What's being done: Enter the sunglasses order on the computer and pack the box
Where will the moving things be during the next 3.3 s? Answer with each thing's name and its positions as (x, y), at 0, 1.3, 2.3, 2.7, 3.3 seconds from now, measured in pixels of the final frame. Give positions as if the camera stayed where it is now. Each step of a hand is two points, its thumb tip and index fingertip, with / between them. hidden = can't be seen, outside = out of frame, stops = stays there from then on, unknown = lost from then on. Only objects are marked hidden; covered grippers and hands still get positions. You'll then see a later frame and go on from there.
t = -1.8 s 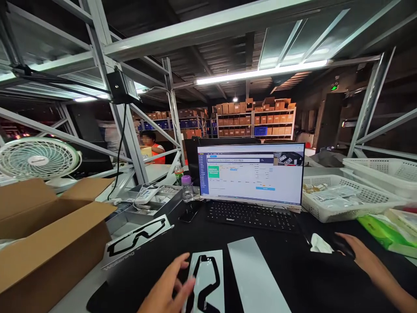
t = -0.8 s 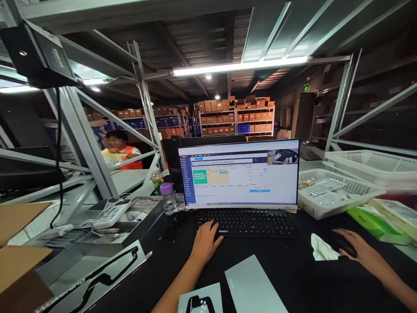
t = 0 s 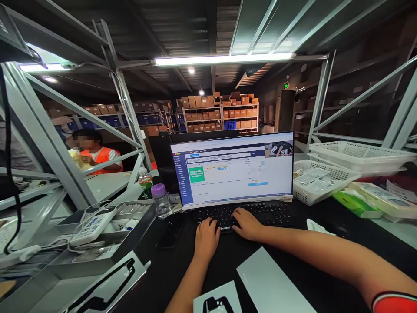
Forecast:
left hand: (217, 227)/(216, 221) (199, 228)/(201, 225) (199, 227)/(200, 225) (202, 230)/(204, 222) (202, 230)/(208, 225)

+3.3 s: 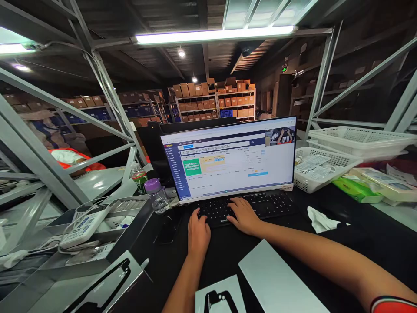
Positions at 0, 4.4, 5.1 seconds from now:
black computer mouse: (335, 213) (379, 212) (334, 212)
left hand: (202, 223)/(207, 218) (211, 225)/(209, 215) (209, 229)/(210, 217)
right hand: (229, 216)/(228, 207) (361, 206)/(357, 197) (330, 213)/(325, 204)

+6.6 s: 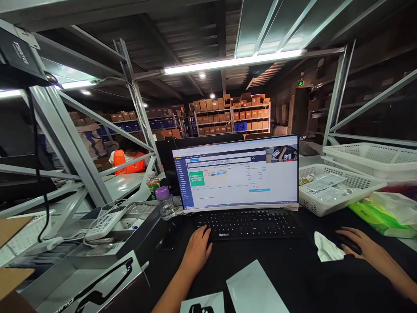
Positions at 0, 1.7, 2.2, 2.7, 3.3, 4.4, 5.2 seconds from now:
left hand: (208, 243)/(210, 230) (258, 230)/(257, 214) (214, 246)/(215, 227) (211, 246)/(212, 231) (209, 246)/(210, 231) stops

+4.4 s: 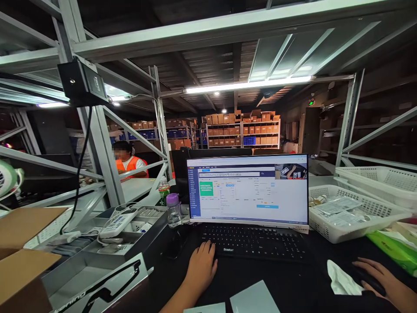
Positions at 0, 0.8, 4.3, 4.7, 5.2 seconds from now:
right hand: (363, 283)/(351, 265) (358, 277)/(349, 262) (386, 271)/(380, 265) (362, 279)/(354, 265) (362, 279)/(351, 261)

